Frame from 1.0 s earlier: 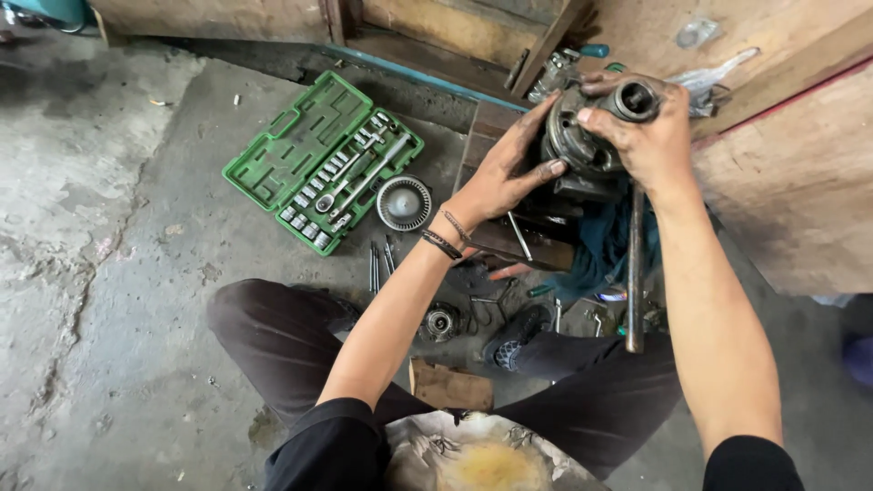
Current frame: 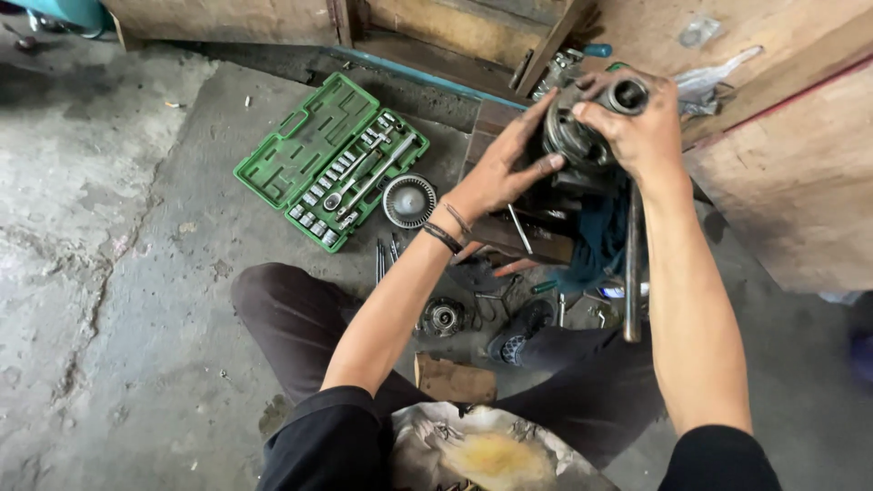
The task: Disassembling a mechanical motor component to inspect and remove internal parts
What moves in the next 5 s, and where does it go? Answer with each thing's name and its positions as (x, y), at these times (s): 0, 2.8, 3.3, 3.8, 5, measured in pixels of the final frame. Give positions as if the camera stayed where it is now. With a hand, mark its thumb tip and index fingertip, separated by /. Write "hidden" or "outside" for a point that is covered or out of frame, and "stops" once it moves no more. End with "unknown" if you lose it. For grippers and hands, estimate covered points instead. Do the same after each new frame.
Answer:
round metal housing cover with tubular neck: (597, 123) hidden hidden (640, 260) (612, 254)
left hand: (558, 163)/(552, 95) (554, 124)/(553, 119) (596, 181)/(593, 149) (590, 272)/(592, 233) (561, 236)/(569, 216)

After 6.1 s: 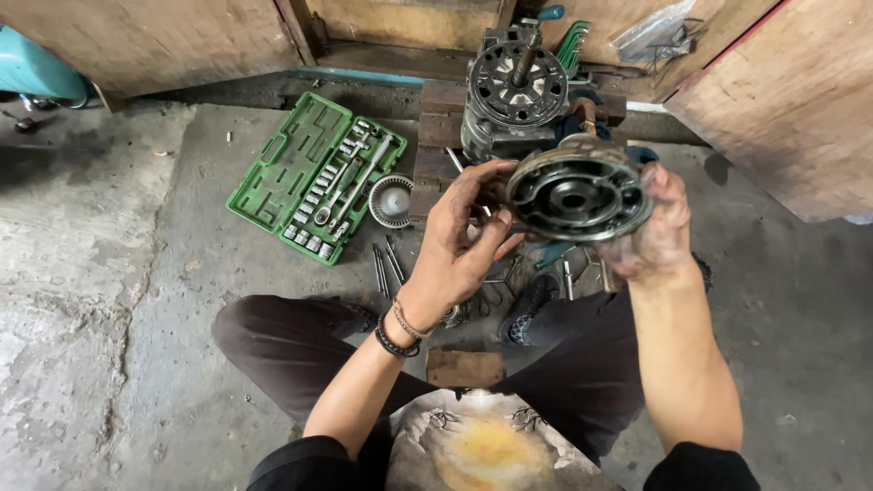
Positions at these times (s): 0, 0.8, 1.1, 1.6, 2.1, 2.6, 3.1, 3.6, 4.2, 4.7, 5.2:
round metal housing cover with tubular neck: (577, 191) (576, 148) (564, 166) (561, 188) (570, 187) (560, 183) (543, 162) (532, 167) (530, 140) (541, 74) (535, 27)
left hand: (513, 209)/(516, 167) (507, 164)/(514, 118) (496, 178)/(507, 122) (490, 174)/(503, 141) (508, 182)/(491, 117) (539, 220)/(538, 165) (537, 185)/(545, 172) (499, 182)/(470, 117) (473, 165)/(468, 114) (478, 89)/(494, 62) (474, 44)/(491, 12)
right hand: (648, 177)/(641, 184) (614, 138)/(582, 84) (556, 234)/(598, 119) (543, 255)/(596, 154) (553, 262)/(614, 143) (612, 244)/(614, 128) (563, 205)/(564, 155) (570, 160)/(578, 118) (577, 139)/(581, 106) (595, 82)/(611, 52) (570, 21)/outside

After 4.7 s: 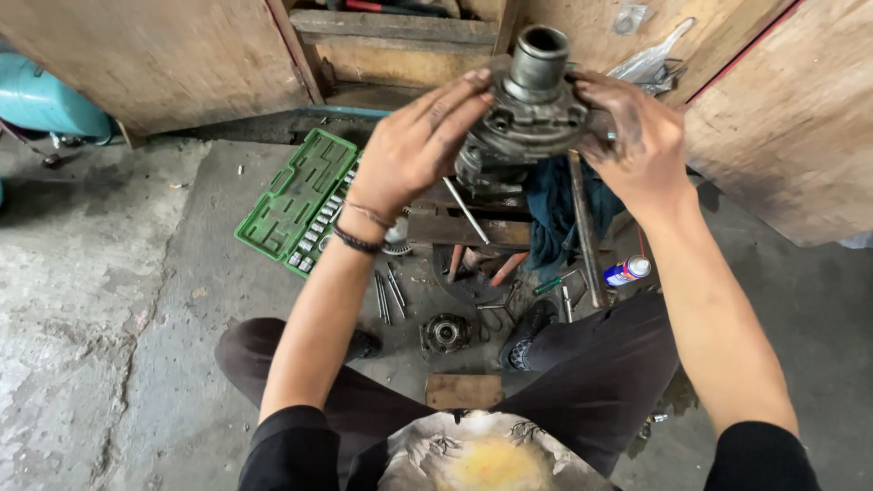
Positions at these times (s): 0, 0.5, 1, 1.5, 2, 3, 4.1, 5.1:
round metal housing cover with tubular neck: (529, 106) (523, 66) (523, 76) (532, 77) (528, 93) (522, 114) (520, 113) (517, 120)
left hand: (473, 118)/(486, 95) (469, 80)/(483, 53) (473, 93)/(490, 67) (482, 89)/(499, 67) (479, 106)/(494, 85) (463, 130)/(492, 106) (470, 120)/(483, 109) (461, 136)/(485, 117)
right hand: (580, 113)/(591, 87) (556, 61)/(570, 39) (561, 82)/(569, 58) (573, 76)/(581, 62) (572, 88)/(578, 84) (572, 119)/(560, 103) (572, 119)/(558, 102) (556, 156)/(554, 118)

